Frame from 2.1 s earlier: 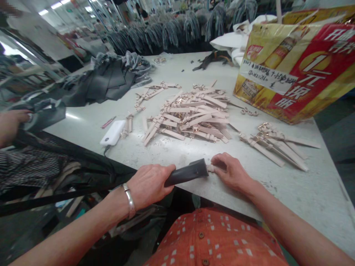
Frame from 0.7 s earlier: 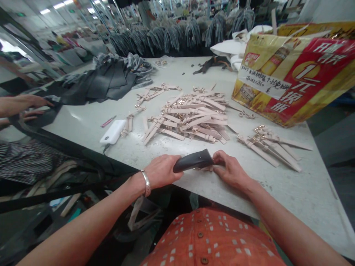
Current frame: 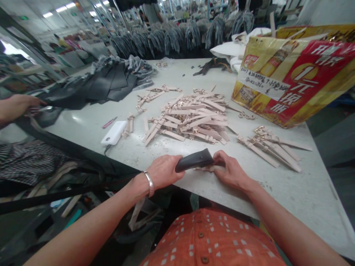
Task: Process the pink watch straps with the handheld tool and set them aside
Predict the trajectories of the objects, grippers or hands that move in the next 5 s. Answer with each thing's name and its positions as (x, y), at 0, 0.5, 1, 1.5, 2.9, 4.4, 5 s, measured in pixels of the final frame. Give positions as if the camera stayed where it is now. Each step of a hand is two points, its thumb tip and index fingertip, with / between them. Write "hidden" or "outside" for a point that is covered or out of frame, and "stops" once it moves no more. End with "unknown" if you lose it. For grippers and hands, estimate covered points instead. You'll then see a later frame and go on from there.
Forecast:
black handheld trimmer: (194, 160) (188, 164) (180, 163) (190, 168) (197, 166) (152, 171) (148, 177)
pink watch strap: (212, 168) (214, 169) (211, 165) (214, 166) (218, 163) hidden hidden
left hand: (184, 171)/(181, 167) (179, 177)/(177, 173) (169, 178)/(166, 175) (177, 180)/(175, 176) (184, 177)/(182, 171) (143, 189)/(143, 186) (140, 195)/(138, 194)
right hand: (218, 171)/(213, 162) (215, 172)/(212, 166) (212, 164)/(208, 165) (212, 164)/(208, 165) (216, 164)/(210, 159) unknown

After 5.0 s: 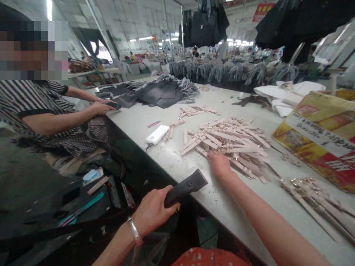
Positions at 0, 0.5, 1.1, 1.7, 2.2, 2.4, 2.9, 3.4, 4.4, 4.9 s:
black handheld trimmer: (186, 187) (201, 191) (217, 196) (223, 198) (223, 188) (217, 194) (224, 189) (230, 203) (213, 188) (214, 203)
pink watch strap: (206, 154) (241, 201) (241, 201) (247, 203) (245, 202) (243, 202) (245, 202) (250, 203) (243, 200) (243, 212)
left hand: (177, 203)/(174, 201) (190, 204)/(188, 199) (204, 204)/(200, 200) (209, 204)/(206, 198) (210, 198)/(207, 193) (204, 200)/(200, 194) (212, 199)/(207, 194) (212, 211)/(211, 203) (203, 199)/(198, 194) (200, 212)/(196, 206)
right hand: (213, 161)/(210, 161) (251, 210)/(245, 202) (241, 204)/(236, 199) (247, 206)/(242, 187) (248, 204)/(242, 183) (247, 203)/(241, 187) (249, 203)/(242, 184) (250, 203)/(241, 186) (245, 202)/(240, 198) (248, 217)/(243, 214)

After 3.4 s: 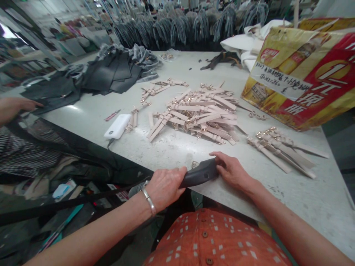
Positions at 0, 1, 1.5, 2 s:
black handheld trimmer: (199, 174) (182, 166) (183, 180) (199, 179)
pink watch strap: (219, 168) (212, 167) (212, 178) (221, 176)
left hand: (183, 188)/(182, 180) (171, 181)/(168, 177) (168, 193)/(166, 189) (182, 190)/(181, 184)
right hand: (220, 168)/(210, 155) (214, 169)/(210, 166) (216, 181)/(212, 180) (221, 180)/(217, 171)

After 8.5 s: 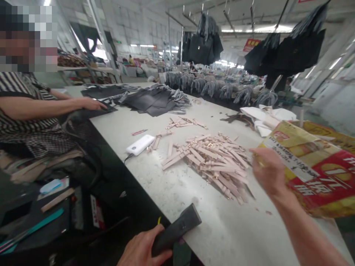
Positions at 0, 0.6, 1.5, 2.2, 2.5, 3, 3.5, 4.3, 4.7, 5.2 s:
black handheld trimmer: (177, 229) (172, 231) (171, 234) (179, 227) (180, 225) (182, 227) (182, 226) (180, 228) (181, 228) (189, 224)
left hand: (166, 253)/(165, 233) (159, 257)/(159, 244) (161, 257)/(157, 245) (169, 250)/(164, 237) (168, 244)/(162, 237) (169, 248)/(164, 240) (169, 246)/(163, 237) (167, 248)/(162, 237) (168, 247)/(163, 236) (177, 241)/(171, 230)
right hand: (257, 157)/(250, 149) (220, 166)/(218, 164) (204, 229)/(202, 221) (204, 229)/(200, 222) (206, 230)/(202, 225) (207, 229)/(203, 229) (211, 234)/(205, 221) (208, 225)/(207, 228) (208, 218)/(207, 222) (209, 220)/(208, 225)

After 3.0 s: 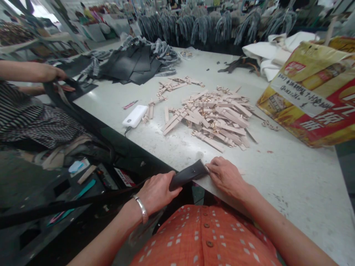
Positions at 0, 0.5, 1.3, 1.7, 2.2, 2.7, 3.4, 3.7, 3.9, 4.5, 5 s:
black handheld trimmer: (189, 174) (188, 174) (187, 175) (188, 175) (194, 171) (189, 171) (204, 174) (189, 166) (189, 173) (186, 166) (191, 179)
pink watch strap: (212, 170) (216, 171) (212, 170) (212, 170) (215, 169) (219, 173) (226, 170) (221, 173) (219, 173) (219, 175) (221, 178)
left hand: (180, 188)/(175, 185) (180, 188)/(175, 183) (178, 189)/(173, 183) (179, 188)/(174, 183) (186, 183)/(180, 178) (179, 184)/(174, 178) (194, 184)/(187, 179) (181, 179)/(175, 174) (180, 186)/(175, 180) (179, 180)/(174, 176) (181, 190)/(177, 185)
right hand: (211, 172)/(208, 173) (215, 175)/(208, 167) (212, 169)/(211, 172) (211, 165)/(211, 168) (212, 165)/(212, 169) (219, 177)/(215, 172) (222, 176)/(218, 160) (222, 177)/(216, 167) (217, 176)/(215, 170) (220, 174)/(218, 175) (222, 182)/(218, 182)

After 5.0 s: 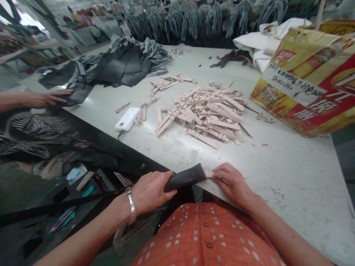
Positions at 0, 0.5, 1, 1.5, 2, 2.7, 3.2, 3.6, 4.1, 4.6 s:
black handheld trimmer: (185, 178) (189, 167) (198, 170) (168, 165) (171, 166) (184, 172) stops
pink watch strap: (214, 175) (214, 175) (218, 173) (287, 154) (295, 167) stops
pink watch strap: (202, 139) (202, 139) (202, 139) (202, 139) (199, 138) (213, 169) (212, 169) (213, 169) (211, 171) (209, 169)
left hand: (175, 191)/(171, 185) (182, 183)/(177, 178) (189, 183)/(185, 178) (163, 179)/(160, 177) (166, 180)/(162, 177) (175, 187)/(170, 181) (175, 184)/(171, 180) stops
right hand: (216, 179)/(213, 179) (217, 178)/(216, 175) (216, 175)/(213, 172) (285, 155)/(292, 151) (199, 141)/(198, 140) (214, 173)/(209, 165) (216, 171)/(209, 169) (216, 174)/(211, 170) (211, 171)/(209, 171) (208, 170)/(212, 177)

